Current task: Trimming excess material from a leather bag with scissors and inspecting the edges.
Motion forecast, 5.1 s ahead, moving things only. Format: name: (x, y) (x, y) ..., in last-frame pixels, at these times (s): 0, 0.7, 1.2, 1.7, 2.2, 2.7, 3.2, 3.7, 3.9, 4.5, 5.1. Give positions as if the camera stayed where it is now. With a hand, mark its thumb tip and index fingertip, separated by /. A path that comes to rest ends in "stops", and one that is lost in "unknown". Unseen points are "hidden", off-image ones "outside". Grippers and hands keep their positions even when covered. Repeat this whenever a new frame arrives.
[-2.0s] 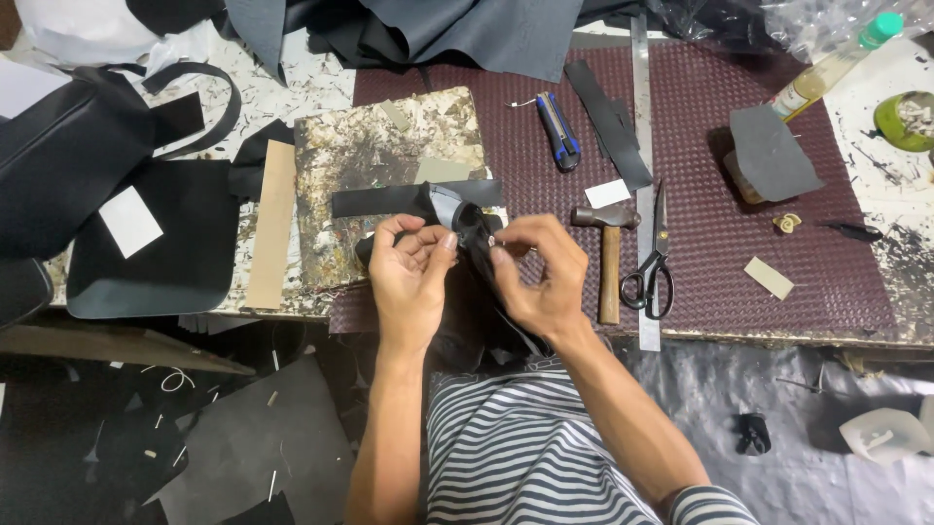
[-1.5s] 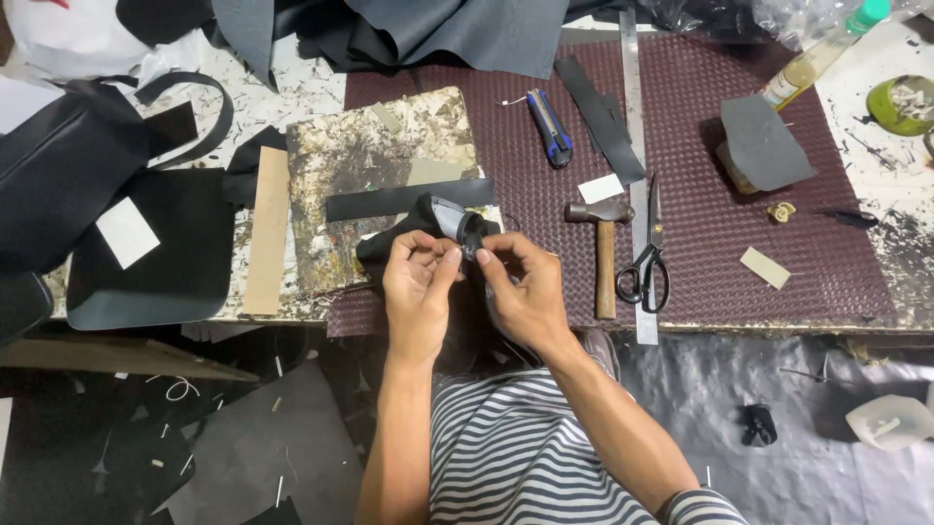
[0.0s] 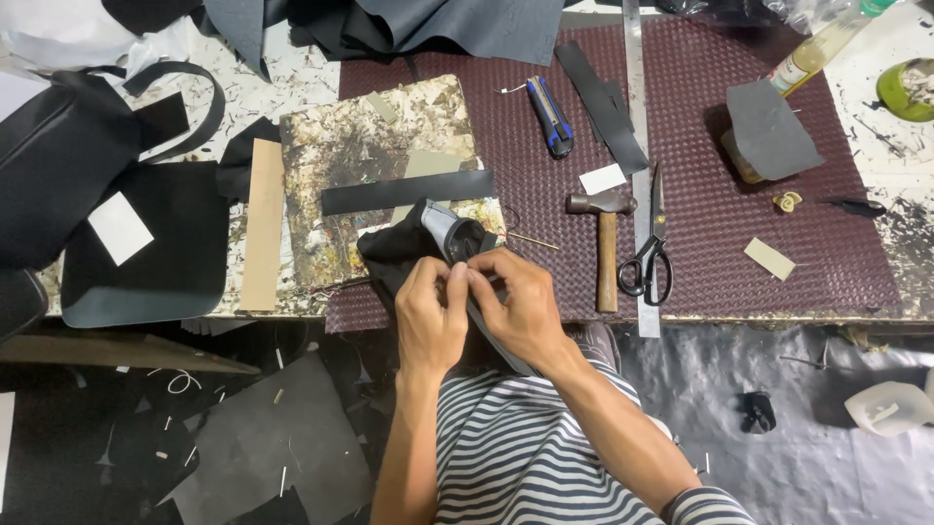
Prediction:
black leather bag piece with fabric lining and zipper: (450, 270) (451, 287) (454, 285) (457, 291) (466, 305) (467, 314) (469, 318) stops
left hand: (459, 265)/(453, 286) (431, 266)/(435, 291) (457, 271)/(449, 300) (463, 280)/(456, 247) (469, 292)/(456, 273) (465, 292)/(467, 286) (469, 297)/(472, 289) (471, 305)/(474, 299) (469, 306)/(474, 302) (472, 312)/(478, 308) (468, 309)/(472, 303)
right hand: (468, 273)/(465, 272) (461, 283)/(457, 275) (466, 262)/(464, 249) (471, 272)/(475, 260) (481, 273)/(483, 259) (478, 275)/(479, 264) (483, 287)/(500, 229) (490, 306)/(510, 242) (492, 310)/(510, 243) (497, 308)/(501, 237) (491, 299)/(501, 232)

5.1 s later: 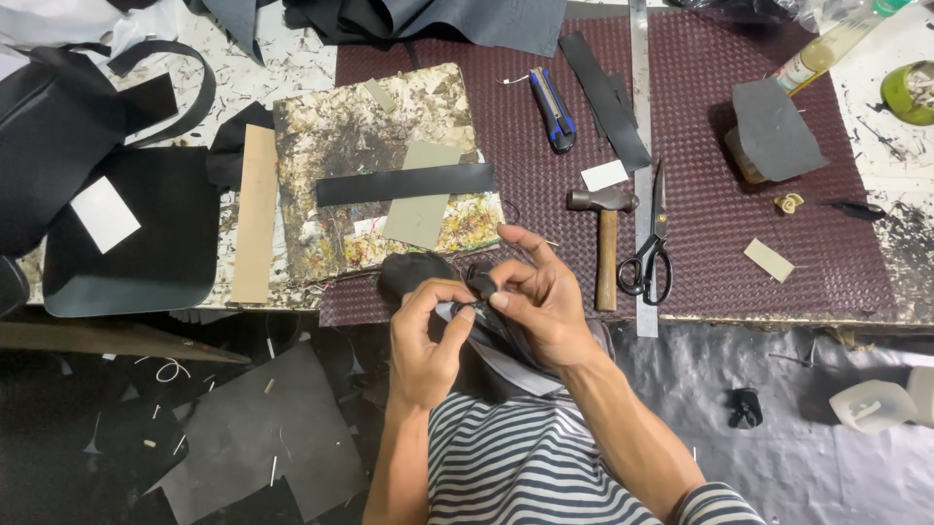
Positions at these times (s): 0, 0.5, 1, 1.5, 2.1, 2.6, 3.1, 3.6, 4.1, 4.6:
black leather bag piece with fabric lining and zipper: (474, 321) (470, 307) (465, 308) (469, 311) (461, 305) (462, 303) (454, 303) (448, 289) (442, 268) (435, 270)
left hand: (469, 309)/(473, 302) (499, 298)/(476, 301) (477, 306)/(474, 323) (460, 316)/(459, 334) (477, 302)/(459, 313) (459, 279)/(450, 295) (430, 272)/(441, 291) (441, 273)/(420, 257) (451, 337)/(470, 315) (438, 338)/(460, 313)
right hand: (492, 299)/(504, 230) (497, 291)/(523, 237) (488, 311)/(502, 247) (486, 307)/(511, 267) (480, 285)/(503, 255) (475, 298)/(469, 280) (465, 288)/(456, 273) (473, 300)/(470, 291) (437, 313)/(417, 297) (452, 350)/(444, 299)

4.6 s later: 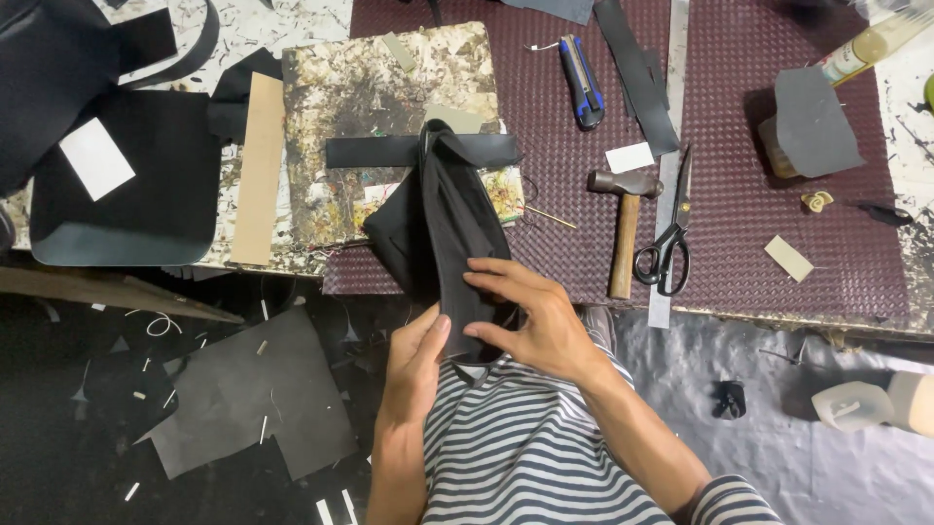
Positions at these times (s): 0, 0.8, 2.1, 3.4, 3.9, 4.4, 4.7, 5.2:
left hand: (450, 316)/(475, 292) (485, 341)/(480, 295) (490, 310)/(475, 325) (486, 314)/(482, 331) (470, 300)/(453, 277) (503, 306)/(471, 312) (489, 304)/(478, 323) (483, 311)/(473, 330)
right hand: (465, 330)/(461, 277) (479, 319)/(488, 322) (495, 311)/(488, 283) (490, 305)/(497, 305) (498, 285)/(499, 292) (497, 301)/(494, 304) (497, 308)/(496, 301) (493, 313)/(506, 325)

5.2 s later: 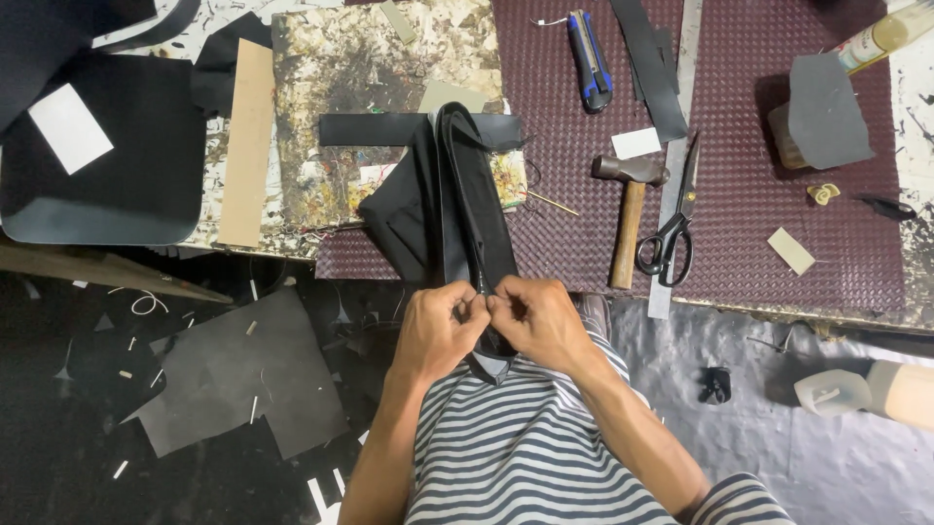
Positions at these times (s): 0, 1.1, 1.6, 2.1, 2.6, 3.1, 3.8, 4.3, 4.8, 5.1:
black leather bag piece with fabric lining and zipper: (455, 233) (454, 235) (455, 233) (460, 235) (459, 237) (459, 235) (465, 240) (466, 240) (472, 250) (474, 251)
left hand: (484, 301)/(474, 321) (484, 284)/(471, 303) (483, 278)/(470, 305) (481, 287)/(460, 308) (483, 277)/(471, 282) (487, 266)/(467, 281) (475, 277)/(466, 285) (484, 259)/(473, 262) (475, 266)/(460, 278) (477, 262)/(463, 278)
right hand: (493, 303)/(506, 315) (486, 293)/(495, 302) (487, 288)/(497, 296) (498, 271)/(488, 276) (490, 269)/(492, 265) (493, 266)/(494, 261) (492, 254)/(486, 252) (497, 262)/(495, 258) (508, 253)/(494, 251) (490, 241)/(489, 235)

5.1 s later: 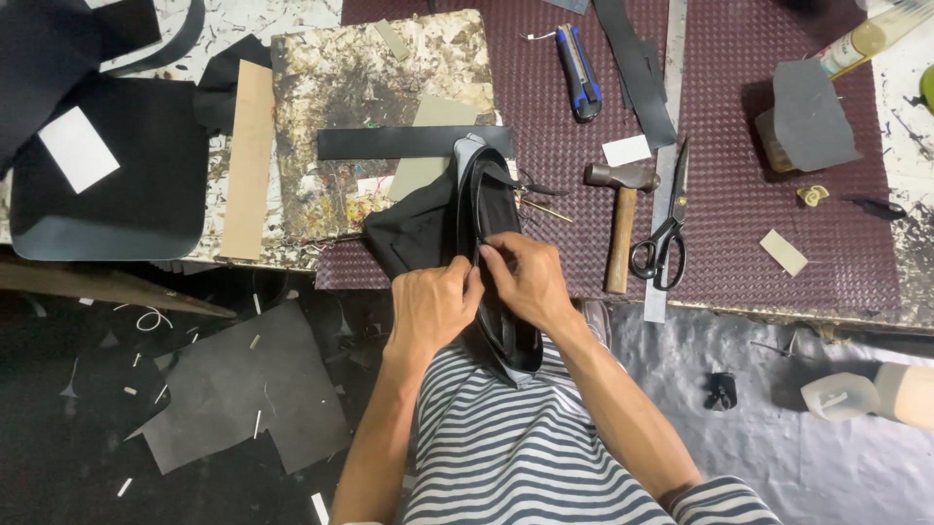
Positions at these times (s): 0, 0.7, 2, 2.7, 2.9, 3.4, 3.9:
left hand: (472, 270)/(459, 286) (461, 261)/(446, 272) (456, 249)/(447, 261) (465, 232)/(458, 239) (453, 235)/(447, 244) (466, 233)/(461, 234) (458, 226)/(454, 230)
right hand: (485, 249)/(484, 243) (509, 245)/(509, 245) (507, 233)/(506, 235) (483, 228)/(483, 223) (504, 218)/(502, 214) (488, 201)/(484, 198) (492, 213)/(490, 205)

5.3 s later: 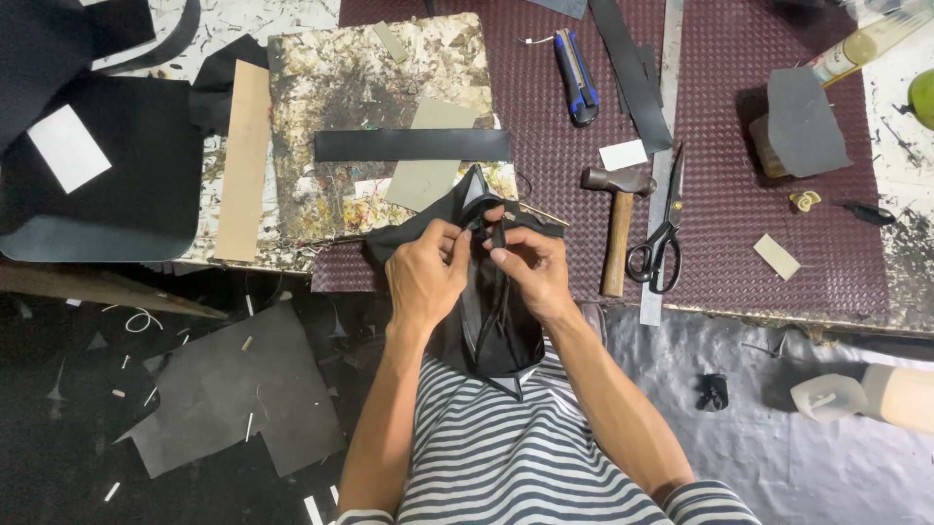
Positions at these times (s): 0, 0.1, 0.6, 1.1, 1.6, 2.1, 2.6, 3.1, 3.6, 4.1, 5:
black leather bag piece with fabric lining and zipper: (476, 280) (477, 280) (475, 279) (478, 283) (477, 284) (476, 282) (475, 281) (474, 282) (471, 261) (455, 234) (454, 234)
left hand: (467, 236)/(459, 242) (465, 238)/(459, 243) (485, 236)/(475, 209) (458, 228)/(457, 221) (478, 240)/(461, 221) (452, 247)/(426, 240) (426, 242)/(409, 226) (455, 247)/(428, 244) (316, 254)/(313, 266) (337, 223)/(343, 238) (411, 274)/(411, 282)
right hand: (490, 250)/(490, 240) (504, 240)/(503, 224) (497, 236)/(486, 221) (484, 225)/(473, 210) (486, 233)/(490, 236) (502, 226)/(501, 231) (525, 224)/(511, 242) (463, 239)/(477, 254) (536, 199)/(537, 215) (487, 252)/(465, 227) (434, 276)/(439, 287)

